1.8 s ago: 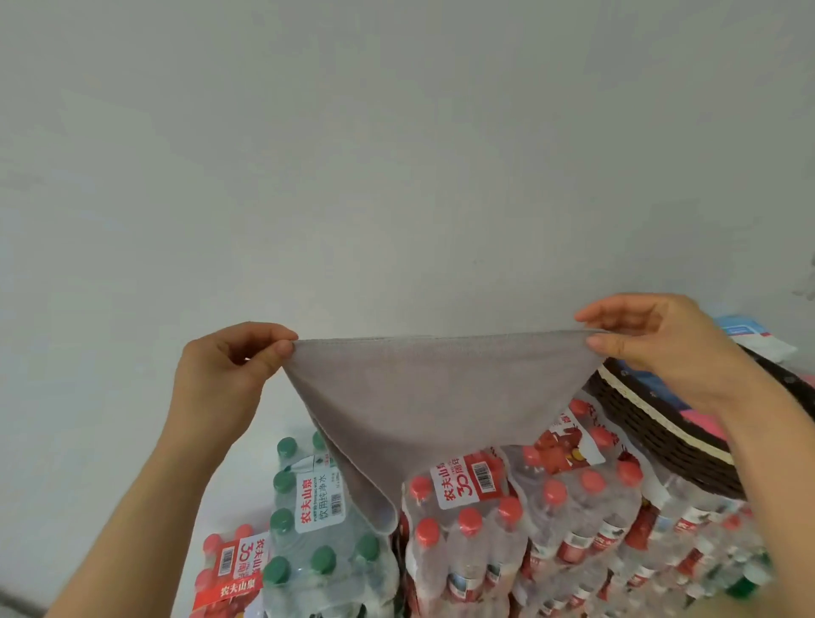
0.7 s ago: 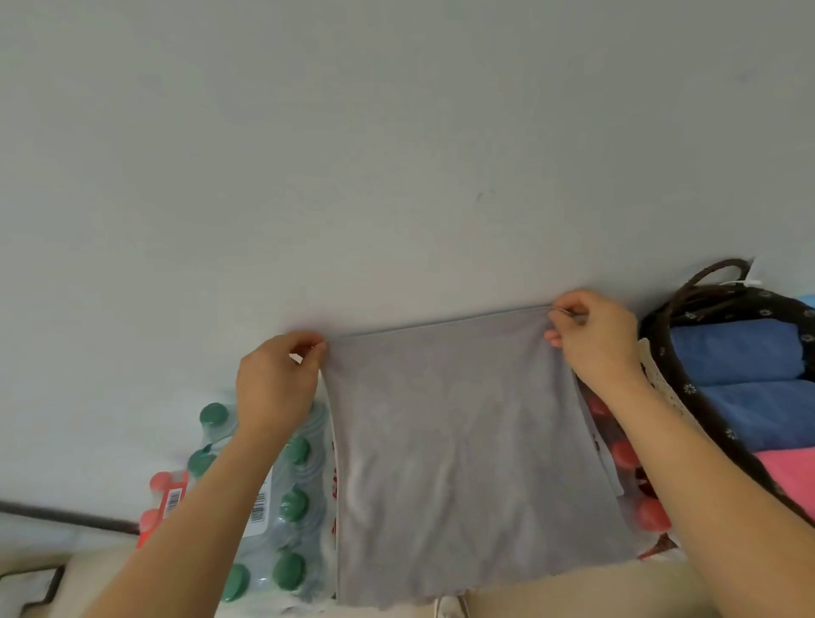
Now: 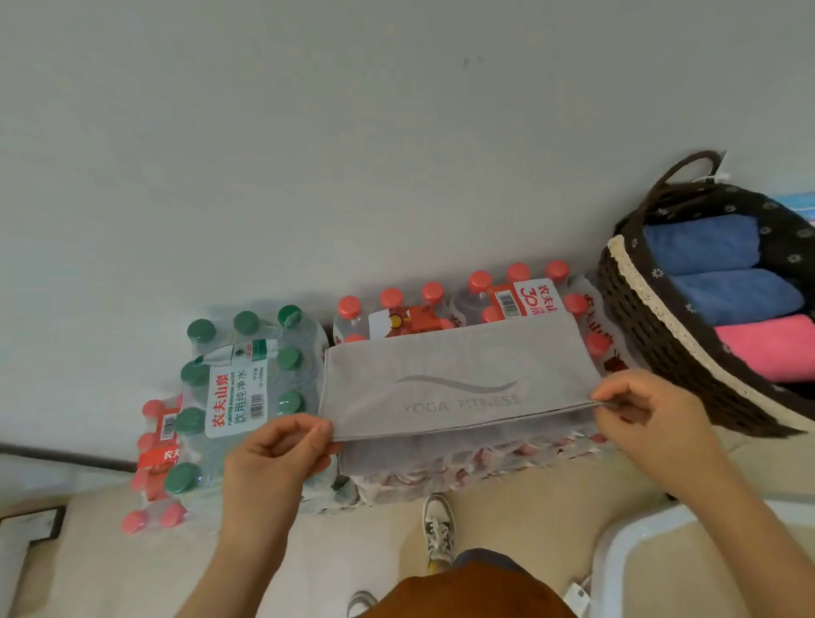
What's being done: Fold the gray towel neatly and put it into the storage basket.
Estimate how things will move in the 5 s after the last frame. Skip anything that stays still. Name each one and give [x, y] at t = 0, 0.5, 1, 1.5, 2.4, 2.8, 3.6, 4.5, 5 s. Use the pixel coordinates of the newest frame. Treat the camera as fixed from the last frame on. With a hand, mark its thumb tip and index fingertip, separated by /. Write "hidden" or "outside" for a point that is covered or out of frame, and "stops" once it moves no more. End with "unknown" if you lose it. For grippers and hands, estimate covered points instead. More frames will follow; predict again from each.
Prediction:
gray towel with yoga logo: [458, 385] [458, 402] [463, 396] [464, 394] [515, 454] [471, 393] [464, 393] [464, 402] [333, 316]
left hand: [326, 427]/[326, 423] [341, 468]/[340, 459] [368, 488]/[369, 467] [375, 469]/[360, 453] [296, 412]/[313, 406] [345, 347]/[350, 344] [349, 335]/[349, 354] [357, 370]/[353, 362] [187, 398]/[203, 381]
right hand: [597, 417]/[589, 403] [598, 413]/[593, 409] [598, 420]/[591, 410] [586, 430]/[585, 408] [659, 318]/[643, 320] [556, 319]/[547, 309] [558, 320]/[556, 314] [545, 336]/[558, 338] [463, 344]/[450, 338]

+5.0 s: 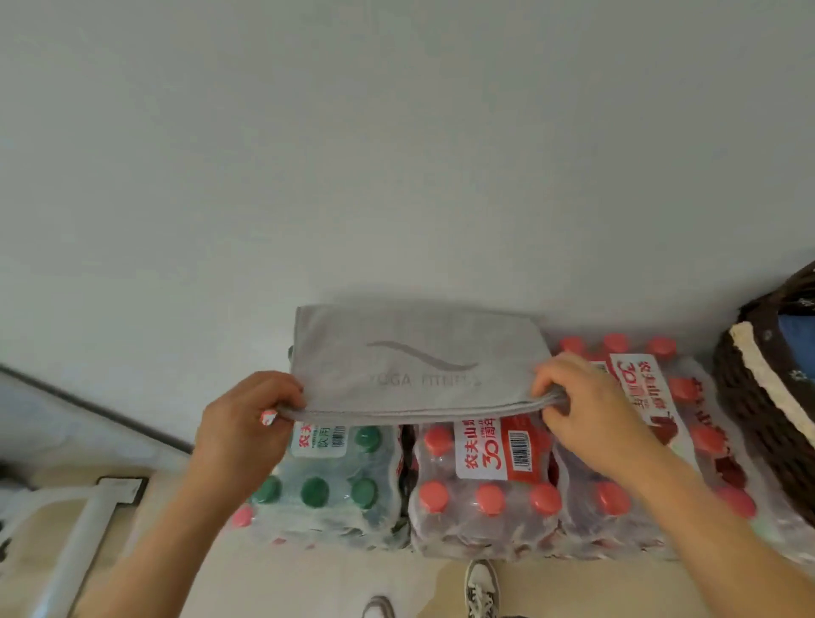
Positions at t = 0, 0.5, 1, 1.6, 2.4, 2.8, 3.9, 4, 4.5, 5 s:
gray towel with yoga logo: [420, 363] [344, 422] [325, 419] [324, 422] [258, 415] [273, 440] [310, 442] [310, 442] [312, 452] [307, 486]
left hand: [282, 418]/[300, 407] [195, 504]/[228, 491] [210, 475]/[218, 455] [199, 370]/[189, 353] [180, 430]/[199, 389] [271, 386]/[275, 380] [352, 385]/[354, 374] [352, 383]/[360, 371] [331, 395]/[326, 386] [289, 423]/[281, 422]
right hand: [546, 412]/[534, 404] [259, 438]/[286, 387] [213, 479]/[264, 399] [408, 385]/[420, 368] [206, 424]/[219, 402] [287, 429]/[296, 423] [356, 432]/[369, 432] [360, 425]/[372, 434] [363, 419]/[367, 417] [333, 414]/[333, 410]

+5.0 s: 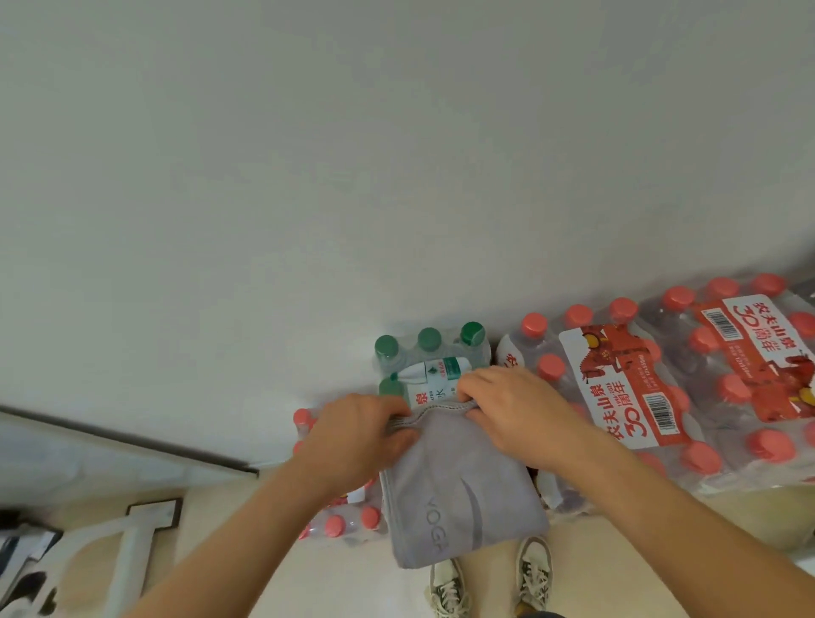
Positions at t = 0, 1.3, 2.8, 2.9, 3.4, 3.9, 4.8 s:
gray towel with yoga logo: [458, 487] [431, 358] [435, 401] [435, 399] [433, 394] [437, 414] [442, 426]
left hand: [420, 423]/[406, 424] [373, 423]/[394, 407] [431, 466]/[432, 451] [430, 469]/[433, 454] [412, 499]/[427, 461] [429, 506]/[437, 459] [407, 394]/[392, 394]
right hand: [462, 406]/[460, 401] [497, 406]/[464, 385] [494, 441]/[477, 407] [475, 464]/[452, 436] [471, 497]/[456, 452] [472, 486]/[470, 476] [462, 398]/[470, 390]

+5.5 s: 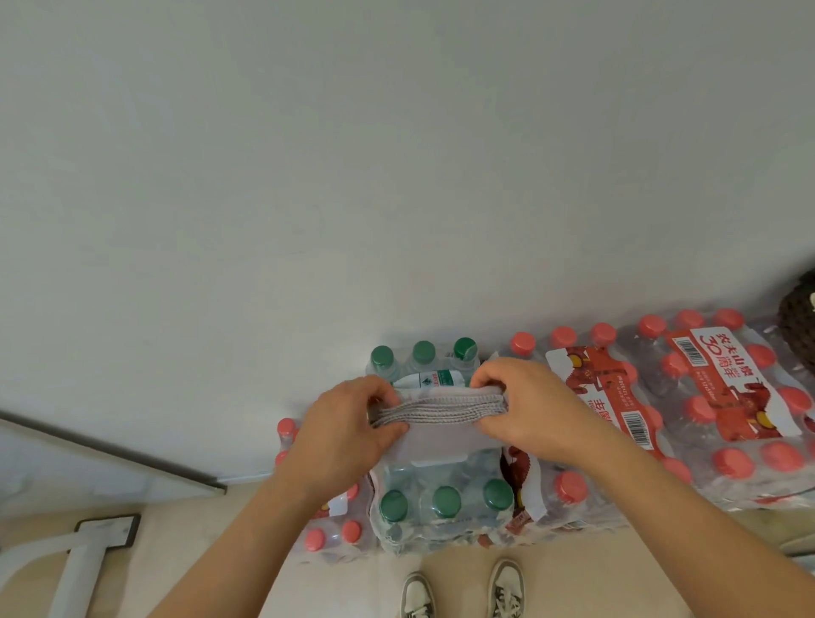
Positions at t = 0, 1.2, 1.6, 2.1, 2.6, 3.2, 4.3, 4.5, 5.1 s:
gray towel with yoga logo: [439, 424] [439, 454] [487, 450] [741, 536] outside outside outside outside outside
left hand: [403, 418]/[397, 395] [429, 468]/[405, 434] [496, 421]/[491, 337] outside outside outside outside outside outside
right hand: [476, 417]/[468, 396] [467, 459]/[462, 403] [490, 421]/[507, 371] outside outside outside outside outside outside

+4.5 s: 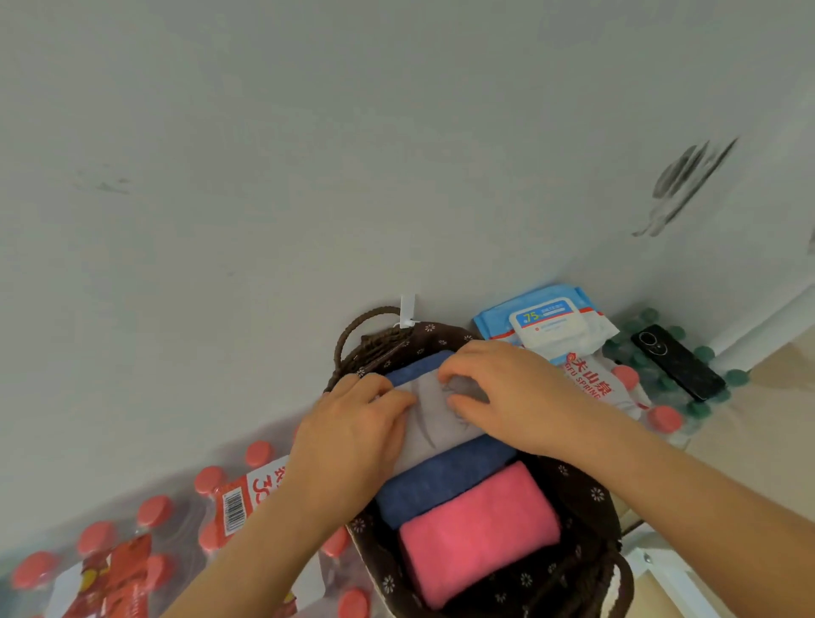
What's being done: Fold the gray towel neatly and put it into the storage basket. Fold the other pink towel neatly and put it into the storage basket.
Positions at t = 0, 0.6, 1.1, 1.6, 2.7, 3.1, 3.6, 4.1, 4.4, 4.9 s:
left hand: [400, 415]/[407, 406] [402, 468]/[432, 461] outside outside unknown
right hand: [444, 393]/[435, 378] [517, 403]/[499, 395] outside outside outside unknown

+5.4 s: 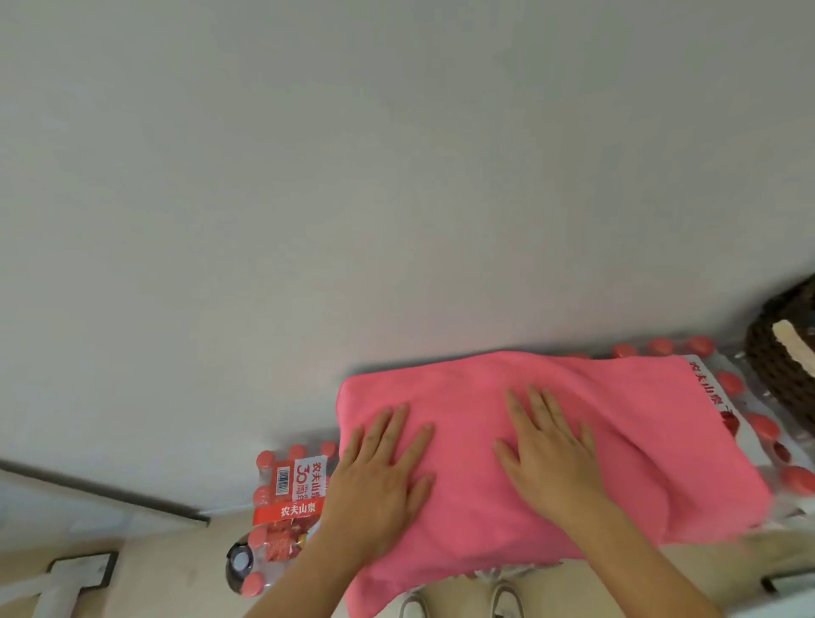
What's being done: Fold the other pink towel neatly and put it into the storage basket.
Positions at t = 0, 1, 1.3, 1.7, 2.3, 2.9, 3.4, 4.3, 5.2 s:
pink towel: [535, 452] [559, 464] [566, 459] [580, 448] [564, 444] [564, 444] [564, 444] [561, 442] [607, 441]
left hand: [429, 472]/[426, 425] [680, 370]/[678, 357] [673, 360]/[669, 355] [711, 316]/[710, 315] [712, 376]/[716, 338] [556, 419]/[557, 406] [335, 591]/[317, 573] [342, 461]/[343, 426] [423, 340]/[428, 338]
right hand: [497, 435]/[511, 383] [742, 491]/[759, 494] [755, 528]/[759, 505] outside/[814, 517] outside [697, 447]/[697, 393] [395, 604]/[378, 556] [371, 575]/[365, 584] [572, 569]/[555, 542]

